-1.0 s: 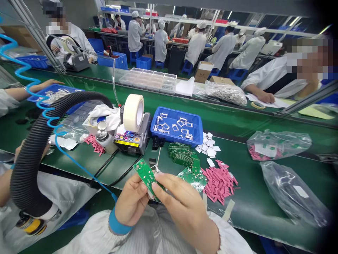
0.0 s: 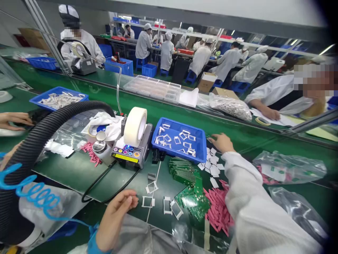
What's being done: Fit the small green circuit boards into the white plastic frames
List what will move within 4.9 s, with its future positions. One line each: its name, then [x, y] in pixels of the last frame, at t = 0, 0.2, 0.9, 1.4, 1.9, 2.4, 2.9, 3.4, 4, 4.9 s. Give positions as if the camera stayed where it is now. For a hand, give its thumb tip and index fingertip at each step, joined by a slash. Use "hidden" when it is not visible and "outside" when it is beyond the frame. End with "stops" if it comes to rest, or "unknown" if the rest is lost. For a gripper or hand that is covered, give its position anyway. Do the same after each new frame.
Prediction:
white plastic frame: [152, 188] [152, 188] [114, 227] [33, 252] [66, 238] outside outside outside outside [141, 249]
small dark display glass: [152, 177] [152, 177] [152, 182] [46, 237] outside outside outside outside outside [155, 234]
left hand: [132, 195]/[137, 194] [151, 194]/[152, 190] [123, 218]/[118, 228] [35, 241]/[39, 240] [61, 236]/[70, 229] outside outside outside outside [135, 246]/[152, 241]

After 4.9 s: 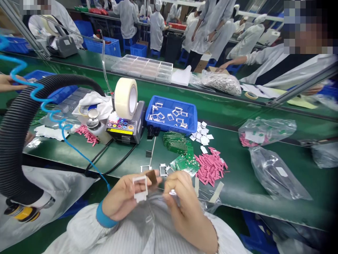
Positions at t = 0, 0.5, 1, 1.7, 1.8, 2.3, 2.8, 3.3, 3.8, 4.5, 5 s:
white plastic frame: [140, 188] [145, 193] [143, 202] [137, 224] [142, 230] [150, 226] [150, 181] [148, 191] [137, 183] [134, 171] [139, 173]
small dark display glass: [151, 177] [157, 180] [157, 187] [156, 200] [159, 206] [163, 203] [163, 176] [166, 184] [163, 179] [134, 169] [139, 173]
left hand: [134, 184]/[149, 183] [141, 191]/[156, 189] unknown
right hand: [171, 187]/[169, 195] [168, 188]/[170, 176] [147, 195]/[146, 180] [163, 197]/[164, 196] [166, 193]/[166, 199] [169, 191]/[170, 198] [175, 185]/[171, 190] [178, 194]/[178, 177] [163, 186]/[164, 172] [137, 175]/[141, 171] [185, 154]/[189, 155]

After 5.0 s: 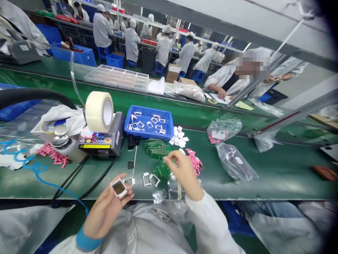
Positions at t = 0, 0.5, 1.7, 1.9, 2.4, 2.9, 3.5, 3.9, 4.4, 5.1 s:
white plastic frame: [119, 188] [121, 194] [114, 198] [123, 207] [121, 205] [122, 222] [131, 207] [136, 206] [119, 211] [104, 211]
small dark display glass: [119, 188] [120, 193] [114, 197] [123, 206] [121, 203] hidden hidden hidden hidden hidden
white square backing sheet: [182, 152] [179, 148] [125, 185] [135, 190] [141, 186] [123, 219] [131, 205] [135, 205] [119, 212] hidden
pink rubber strip: hidden hidden hidden hidden hidden hidden [177, 161] [176, 159] [116, 200] hidden
left hand: [114, 184]/[124, 175] [113, 195]/[129, 181] [108, 199]/[125, 190] [115, 205]/[133, 200] [115, 205]/[132, 198] [120, 209]/[135, 215] [126, 204]/[141, 195] [129, 202]/[144, 192] [115, 206]/[130, 201] [100, 226]/[110, 200]
right hand: [164, 159]/[167, 159] [180, 149]/[178, 150] [157, 188]/[156, 193] [159, 189]/[159, 190] [148, 188]/[144, 187] [135, 217]/[123, 225] [179, 160]/[180, 163] [176, 160]/[173, 163] [121, 192]/[120, 197] [101, 219]/[106, 201]

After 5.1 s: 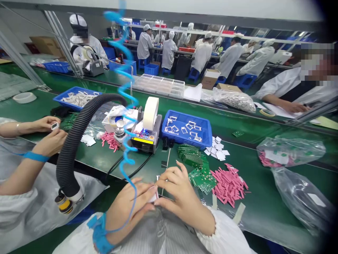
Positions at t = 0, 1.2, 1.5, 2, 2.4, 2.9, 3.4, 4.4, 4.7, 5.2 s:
white plastic frame: [154, 195] [119, 207] [119, 208] [120, 194] [140, 183] [131, 184] [122, 184] [120, 188] [128, 189] [135, 189]
small dark display glass: hidden [119, 205] [119, 206] [120, 193] [140, 182] [131, 183] [122, 183] [120, 188] [128, 188] [135, 189]
left hand: [149, 206]/[159, 187] [119, 207]/[122, 198] [119, 206]/[121, 198] [120, 194]/[122, 187] [138, 181]/[142, 178] [128, 184]/[131, 178] [120, 185]/[123, 178] [119, 189]/[120, 183] [126, 190]/[129, 183] [133, 189]/[136, 184]
right hand: [152, 200]/[153, 188] [150, 154]/[152, 155] [149, 147]/[149, 150] [150, 159]/[153, 167] [187, 196]/[189, 203] [153, 151]/[151, 152] [152, 182]/[159, 185] [146, 148]/[147, 151] [186, 199]/[192, 209] [170, 176]/[171, 171]

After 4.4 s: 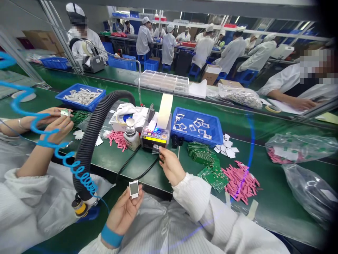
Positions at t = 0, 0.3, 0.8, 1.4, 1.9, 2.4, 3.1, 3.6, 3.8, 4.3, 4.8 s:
white plastic frame: [134, 189] [141, 189] [150, 190] [146, 185] [179, 181] [184, 181] [194, 192] [185, 186] [183, 186] [187, 191] [193, 199]
small dark display glass: [134, 188] [141, 188] [150, 189] [146, 184] [179, 181] [185, 181] hidden hidden hidden hidden hidden
small green circuit board: hidden hidden hidden hidden hidden hidden hidden [212, 155] [212, 154] [195, 177] [199, 181]
left hand: [132, 190]/[134, 183] [140, 190]/[142, 183] [147, 189]/[151, 184] [144, 185]/[146, 179] [176, 180]/[176, 171] [182, 181]/[181, 172] [191, 188]/[195, 183] [181, 178]/[187, 172] [180, 179]/[186, 176] [184, 181]/[188, 172] [187, 189]/[187, 174]
right hand: [160, 147]/[160, 151] [212, 201]/[217, 211] [188, 176]/[188, 171] [163, 153]/[164, 158] [184, 184]/[184, 189] [190, 177]/[191, 182] [199, 193]/[193, 187] [199, 159]/[199, 156] [204, 156]/[204, 158] [198, 198]/[191, 195] [208, 206]/[199, 202]

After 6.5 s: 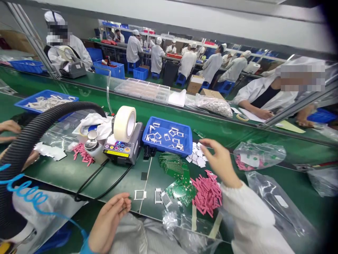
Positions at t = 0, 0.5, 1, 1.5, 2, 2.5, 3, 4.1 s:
white plastic frame: [158, 196] [152, 196] [108, 217] [32, 241] outside outside outside [137, 224]
small dark display glass: [144, 176] [144, 176] [144, 174] [37, 241] [83, 242] [125, 247] [145, 228] [147, 212]
left hand: [124, 196]/[129, 193] [138, 201]/[143, 192] [107, 209]/[115, 208] [32, 238]/[40, 220] outside/[67, 250] outside outside/[141, 253] [133, 220]/[147, 216]
right hand: [200, 144]/[198, 140] [150, 204]/[151, 190] [143, 177]/[142, 173] [30, 253]/[29, 250] outside [137, 238]/[132, 245] [157, 218]/[152, 227] [163, 227]/[164, 240]

